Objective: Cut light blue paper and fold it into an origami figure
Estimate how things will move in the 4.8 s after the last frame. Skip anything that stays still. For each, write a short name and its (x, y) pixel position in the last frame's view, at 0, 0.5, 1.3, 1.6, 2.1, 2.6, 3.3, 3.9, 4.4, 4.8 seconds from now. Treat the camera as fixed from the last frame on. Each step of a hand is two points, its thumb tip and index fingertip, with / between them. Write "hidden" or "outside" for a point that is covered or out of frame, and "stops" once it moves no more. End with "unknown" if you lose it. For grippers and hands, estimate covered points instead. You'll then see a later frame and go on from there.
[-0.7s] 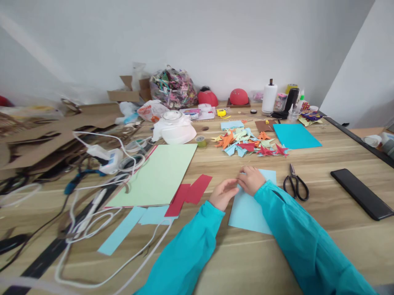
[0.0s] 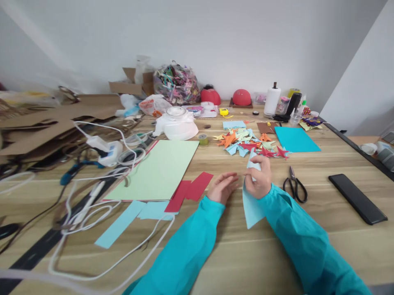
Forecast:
light blue paper sheet: (253, 190) (242, 182) (241, 187) (231, 171) (235, 178) (240, 184) (227, 167) (222, 166) stops
black-handled scissors: (294, 184) (294, 184) (278, 182) (275, 178) (258, 183) (260, 187) (272, 184) (257, 192) (254, 194) (254, 194)
left hand: (233, 177)/(234, 174) (238, 183)/(234, 180) (238, 183)/(233, 178) (227, 174)/(226, 169) (228, 175)/(226, 168) (231, 178)/(223, 162) (226, 172)/(224, 169) (220, 168)/(217, 170) stops
right hand: (248, 173)/(242, 176) (278, 175)/(274, 167) (283, 188)/(284, 175) (279, 188)/(275, 176) (255, 186)/(258, 176) (257, 191)/(261, 182) (283, 175)/(265, 178) (272, 183)/(246, 193) (266, 185)/(244, 201) (266, 185)/(243, 198)

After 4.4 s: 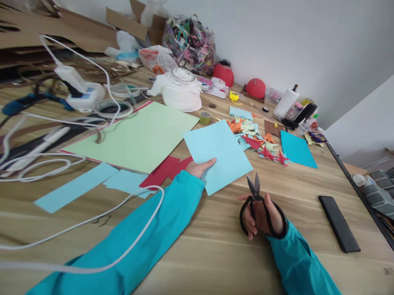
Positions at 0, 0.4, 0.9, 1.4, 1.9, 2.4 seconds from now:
left hand: (217, 158)/(211, 158) (218, 159)/(213, 157) (221, 160)/(215, 155) (222, 162)/(216, 156) (223, 162)/(217, 152) (224, 162)/(219, 156)
right hand: (266, 193)/(235, 201) (266, 193)/(234, 197) (271, 190)/(243, 181) (275, 190)/(242, 182) (268, 197)/(243, 202) (275, 193)/(244, 189)

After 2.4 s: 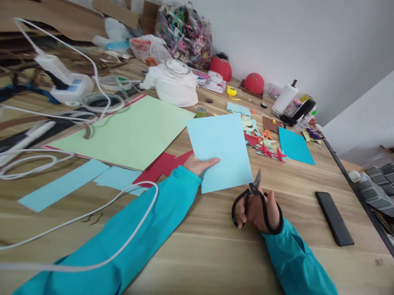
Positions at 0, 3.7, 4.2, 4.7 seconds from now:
light blue paper sheet: (221, 152) (210, 145) stops
black-handled scissors: (255, 198) (262, 204) stops
left hand: (221, 158)/(216, 153) (213, 152)/(204, 145) unknown
right hand: (272, 190)/(241, 186) (279, 186)/(245, 178) (278, 186)/(245, 178) (278, 184)/(242, 180)

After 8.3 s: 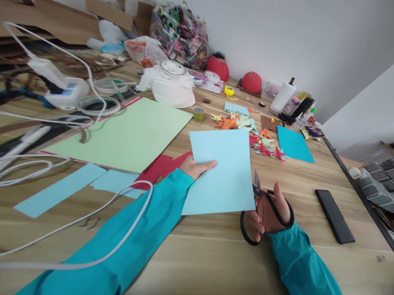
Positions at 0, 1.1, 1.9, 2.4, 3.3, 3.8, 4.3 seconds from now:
light blue paper sheet: (220, 171) (223, 185) (224, 184) (223, 181) (227, 195) (228, 199) hidden
left hand: (221, 162)/(215, 157) (217, 161)/(216, 159) (221, 163)/(217, 158) (220, 162)/(216, 157) (221, 171)/(223, 165) (219, 168)/(221, 162) unknown
right hand: (273, 180)/(243, 184) (274, 180)/(245, 179) (273, 179)/(245, 180) (277, 178)/(249, 175) (279, 179)/(250, 176) stops

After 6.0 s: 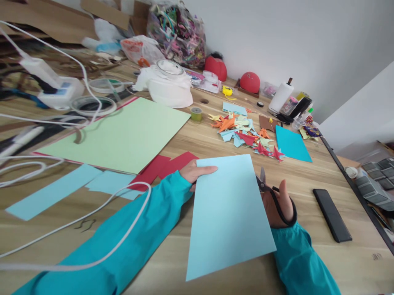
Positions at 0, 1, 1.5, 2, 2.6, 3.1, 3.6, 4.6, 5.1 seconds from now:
light blue paper sheet: hidden (224, 221) (226, 220) (224, 221) (225, 213) (226, 207) (234, 194) (237, 191) (241, 197)
black-handled scissors: (268, 193) (267, 194) (268, 193) (273, 191) (274, 182) (272, 176) (277, 180) stops
right hand: (280, 178)/(250, 176) (283, 178)/(247, 188) (284, 177)/(250, 190) (289, 176)/(258, 171) (265, 178)/(275, 170) (266, 179)/(268, 175) (257, 182)/(256, 189) (259, 180)/(258, 191) (260, 180)/(256, 186)

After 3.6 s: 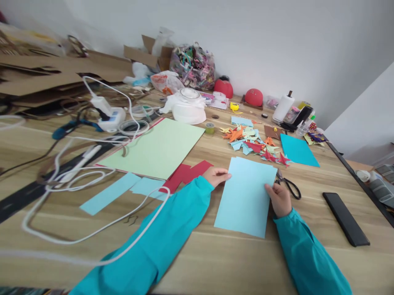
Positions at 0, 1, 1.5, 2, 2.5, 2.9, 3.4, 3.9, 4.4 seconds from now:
light blue paper sheet: (246, 196) (249, 194) (252, 198) (242, 189) (243, 189) (243, 185) (241, 191) (242, 194) (244, 195)
left hand: (236, 178)/(231, 179) (208, 200)/(212, 182) (228, 193)/(242, 192) (220, 197)/(231, 197) (225, 196)/(228, 200) (227, 195)/(227, 202) (225, 199)/(228, 184) (225, 205)/(234, 195) (231, 205)/(241, 199)
right hand: (265, 184)/(265, 191) (268, 182)/(268, 193) (268, 182)/(265, 189) (275, 186)/(258, 192) unknown

